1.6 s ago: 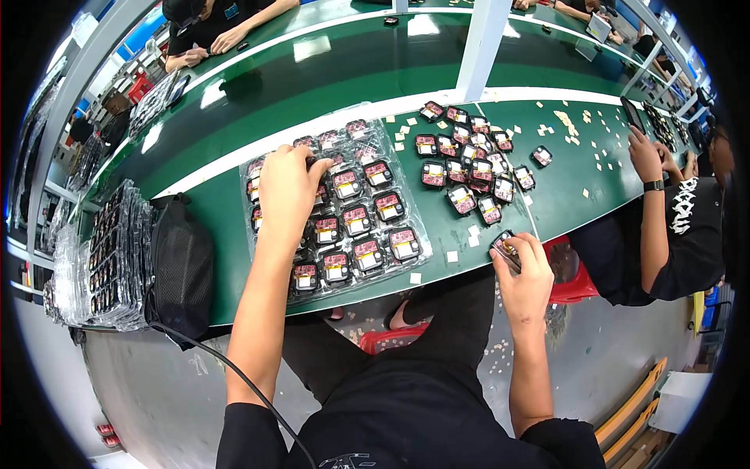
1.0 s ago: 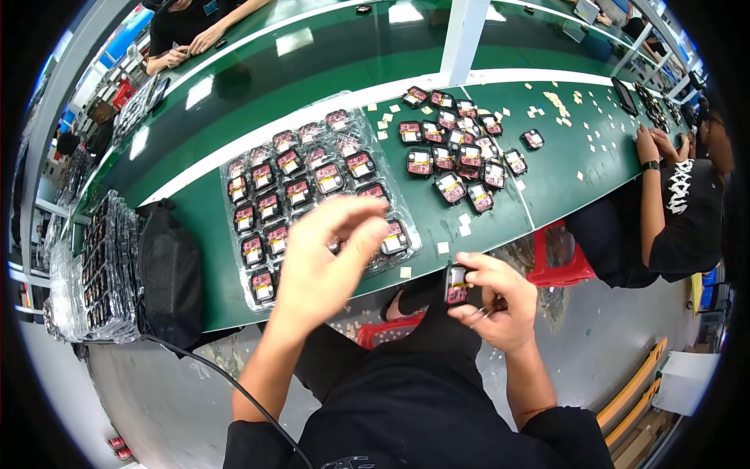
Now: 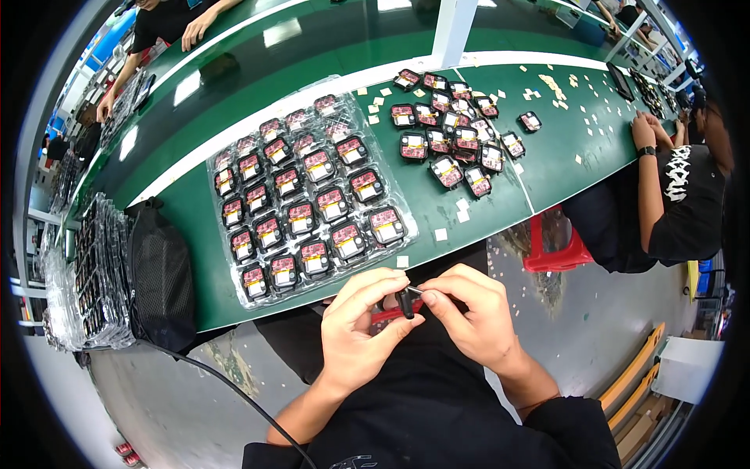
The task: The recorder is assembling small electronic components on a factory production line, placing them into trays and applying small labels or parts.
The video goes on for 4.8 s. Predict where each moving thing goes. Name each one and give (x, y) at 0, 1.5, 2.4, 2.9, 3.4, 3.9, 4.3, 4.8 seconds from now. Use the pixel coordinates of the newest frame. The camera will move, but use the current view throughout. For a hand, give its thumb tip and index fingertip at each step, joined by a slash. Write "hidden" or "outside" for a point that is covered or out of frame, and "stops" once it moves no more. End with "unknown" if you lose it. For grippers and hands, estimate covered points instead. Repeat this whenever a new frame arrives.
metal tweezers: (420, 292) (413, 295) (413, 295) (415, 294) (412, 295) (457, 256) (485, 230) (501, 287)
black module with pink circuit board: (404, 301) (398, 306) (402, 305) (401, 304) (402, 304) (344, 225) (308, 131) (309, 135)
black module with pink circuit board: (477, 181) (477, 181) (477, 181) (477, 181) (477, 181) (477, 181) (478, 207) (470, 249)
left hand: (417, 324)/(400, 279) (412, 328)/(386, 280) (412, 328)/(388, 279) (414, 329)/(390, 280) (417, 329)/(390, 283) (369, 243)/(335, 206) (322, 137)/(309, 131) (395, 197)/(382, 160)
right hand: (425, 295)/(426, 284) (421, 302)/(428, 292) (422, 302)/(428, 292) (424, 300)/(429, 294) (421, 302)/(425, 293) (476, 214)/(486, 191) (478, 225)/(488, 217) (463, 272)/(484, 257)

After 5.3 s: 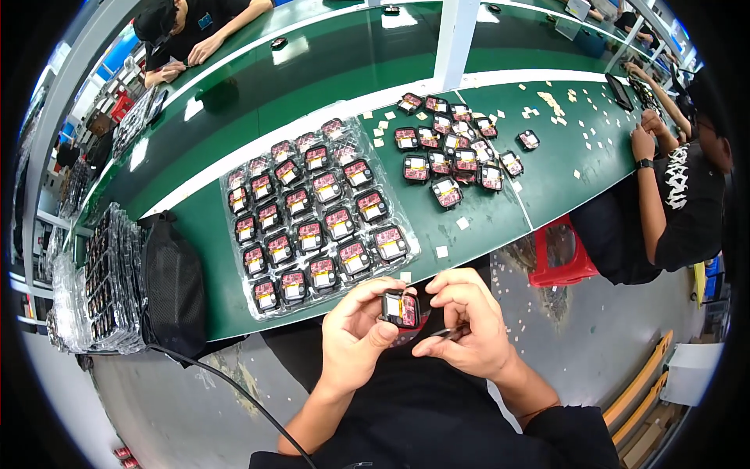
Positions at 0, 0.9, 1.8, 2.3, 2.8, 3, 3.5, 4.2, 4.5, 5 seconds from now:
metal tweezers: (445, 334) (424, 314) (410, 307) (409, 306) (410, 304) (413, 304) (411, 302) (447, 217) (456, 227) (457, 248)
black module with pink circuit board: (401, 308) (402, 318) (397, 320) (395, 318) (398, 315) (399, 314) (402, 310) (343, 155) (352, 150) (344, 146)
black module with pink circuit board: (446, 191) (446, 191) (446, 191) (446, 191) (446, 191) (446, 191) (446, 191) (446, 201) (453, 204) (449, 219)
left hand: (403, 333)/(394, 282) (414, 340)/(392, 297) (395, 340)/(384, 295) (393, 336)/(383, 295) (394, 333)/(387, 293) (397, 333)/(388, 290) (402, 327)/(391, 288) (353, 157)/(340, 152) (359, 152)/(352, 147) (346, 156)/(336, 151)
right hand: (413, 341)/(433, 302) (419, 322)/(414, 302) (429, 311)/(428, 301) (421, 311)/(426, 304) (419, 310)/(425, 302) (422, 308)/(429, 302) (419, 308)/(424, 298) (442, 221)/(453, 212) (447, 227)/(457, 215) (443, 242)/(454, 231)

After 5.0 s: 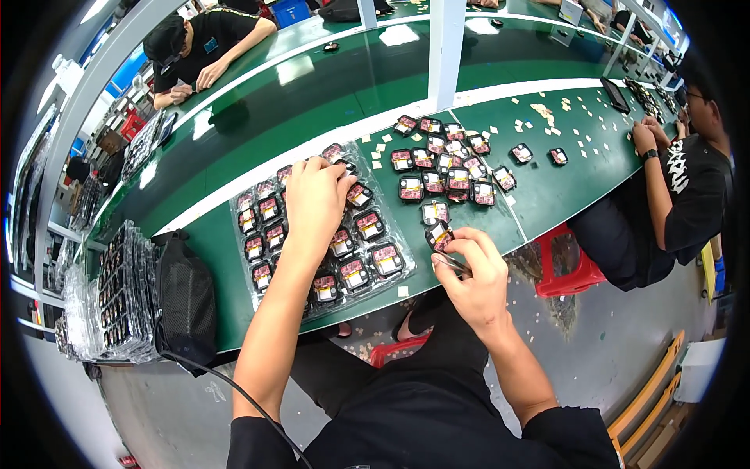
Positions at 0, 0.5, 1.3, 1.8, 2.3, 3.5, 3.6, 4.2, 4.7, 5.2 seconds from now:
metal tweezers: (452, 263) (438, 281) (409, 309) (389, 311) (391, 312) (385, 312) (384, 312) (442, 245) (447, 254) (443, 322)
black module with pink circuit board: (441, 236) (423, 253) (364, 314) (367, 321) (366, 322) (366, 319) (365, 319) (241, 198) (244, 192) (239, 197)
black module with pink circuit board: (435, 213) (435, 213) (435, 213) (435, 213) (435, 213) (435, 213) (435, 213) (439, 236) (442, 246) (399, 309)
left hand: (348, 178)/(339, 173) (345, 174)/(348, 169) (357, 327)/(364, 287) (367, 335)/(364, 297) (372, 338)/(365, 295) (376, 334)/(361, 295) (373, 334)/(358, 294) (241, 201)/(238, 196) (250, 196)/(247, 193) (400, 329)/(396, 285)
right hand: (439, 257)/(449, 247) (424, 278)/(435, 262) (401, 327)/(412, 297) (403, 318)/(407, 309) (405, 317)/(406, 311) (401, 319)/(402, 309) (400, 319)/(401, 309) (437, 250)/(446, 236) (436, 259)/(447, 246) (395, 338)/(412, 312)

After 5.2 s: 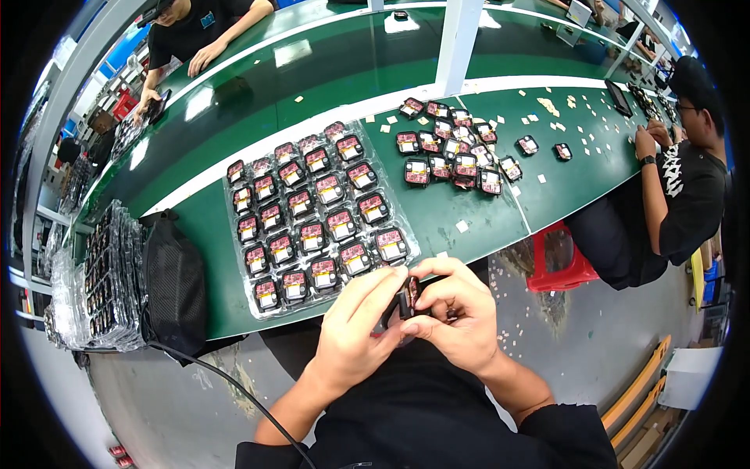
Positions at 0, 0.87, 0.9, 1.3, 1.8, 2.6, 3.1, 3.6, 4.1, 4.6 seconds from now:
metal tweezers: (450, 312) (395, 297) (395, 297) (393, 298) (388, 299) hidden hidden (452, 235) (454, 306) (407, 286)
black module with pink circuit board: (407, 298) (380, 311) (380, 311) (378, 310) (373, 309) (306, 256) (255, 163) stops
black module with pink circuit board: (417, 171) (417, 171) (417, 171) (417, 171) (417, 171) (417, 171) (432, 208) (440, 226) (403, 283) (372, 288)
left hand: (403, 318)/(403, 272) (399, 328)/(377, 281) (399, 327)/(377, 281) (396, 329)/(373, 283) (389, 327)/(369, 283) (328, 265)/(291, 230) (266, 161)/(254, 161) (278, 166)/(259, 155) (392, 302)/(380, 251) (371, 303)/(358, 266)
right hand: (399, 328)/(419, 300) (408, 306)/(414, 297) (408, 306)/(414, 297) (407, 302)/(411, 297) (402, 306)/(407, 299) (424, 220)/(426, 198) (425, 228)/(441, 217) (435, 241)/(450, 233) (407, 311)/(425, 291) (408, 297)/(409, 269)

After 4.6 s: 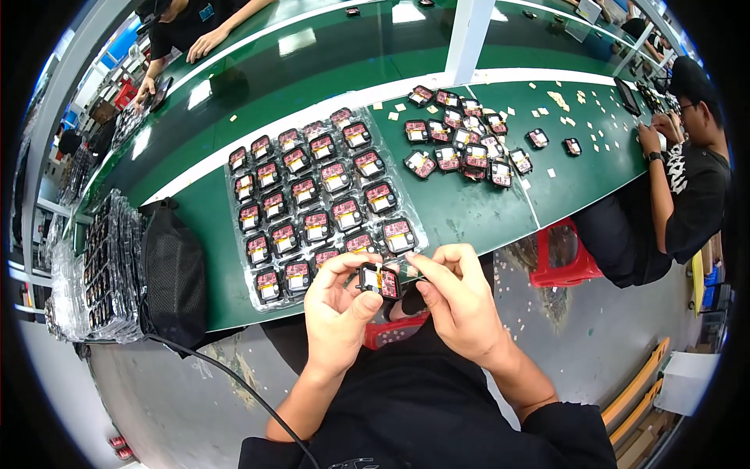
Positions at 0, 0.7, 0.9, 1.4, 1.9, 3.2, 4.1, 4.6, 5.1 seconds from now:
metal tweezers: (415, 279) (401, 281) (400, 282) (403, 284) (400, 284) (438, 226) (434, 293) (400, 293) (403, 295)
black module with pink circuit board: (380, 281) (385, 290) (386, 292) (386, 293) (390, 296) (294, 133) stops
black module with pink circuit board: (420, 163) (420, 163) (420, 163) (420, 163) (420, 163) (444, 207) (395, 299) (387, 302) (385, 303)
left hand: (378, 296)/(364, 257) (386, 305)/(370, 265) (386, 306)/(371, 263) (390, 313)/(371, 266) (392, 313)/(372, 274) (305, 132)/(293, 137) (389, 316)/(385, 273) (384, 319)/(375, 277) (385, 318)/(375, 277)
right hand: (415, 290)/(417, 262) (418, 290)/(420, 280) (416, 292)/(419, 281) (416, 293)/(421, 283) (413, 292)/(418, 284) (435, 228)/(447, 217) (415, 314)/(433, 277) (416, 303)/(419, 288) (419, 300)/(420, 290)

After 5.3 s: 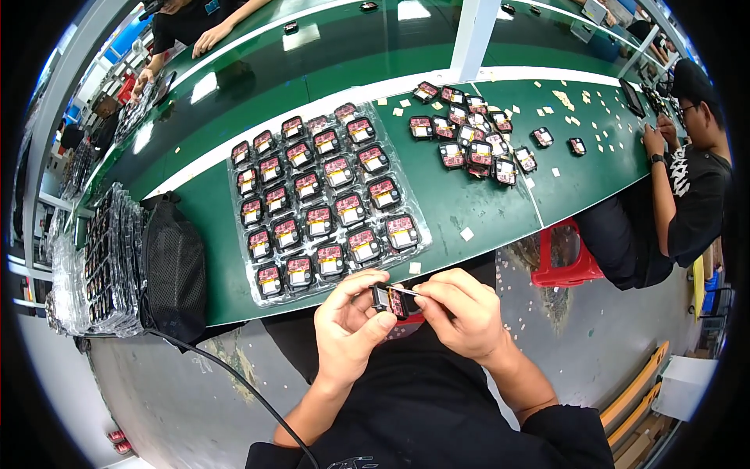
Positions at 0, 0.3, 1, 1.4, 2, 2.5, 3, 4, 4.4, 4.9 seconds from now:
metal tweezers: (404, 291) (405, 288) (404, 286) (449, 203) (442, 204) (444, 210) (474, 300) (414, 273) (416, 276) (410, 277)
black module with pink circuit board: (390, 300) (391, 298) (394, 296) (378, 288) (313, 122) (334, 107) (325, 114) stops
black module with pink circuit board: (451, 155) (451, 155) (451, 155) (451, 155) (453, 198) (453, 198) (438, 265) (404, 280) (403, 284) (400, 286)
left hand: (393, 319)/(379, 275) (394, 317)/(377, 274) (395, 314)/(381, 271) (381, 308)/(365, 258) (327, 124)/(308, 124) (356, 129)/(343, 104) (430, 277)/(425, 236) (393, 293)/(386, 255) (397, 300)/(386, 256) (397, 300)/(383, 258)
right hand: (420, 298)/(420, 288) (420, 297)/(421, 287) (421, 296)/(422, 286) (448, 217)/(456, 190) (442, 218)/(457, 208) (442, 218)/(457, 209) (425, 299)/(461, 276) (434, 288)/(437, 273) (433, 288)/(433, 275) (426, 288)/(430, 277)

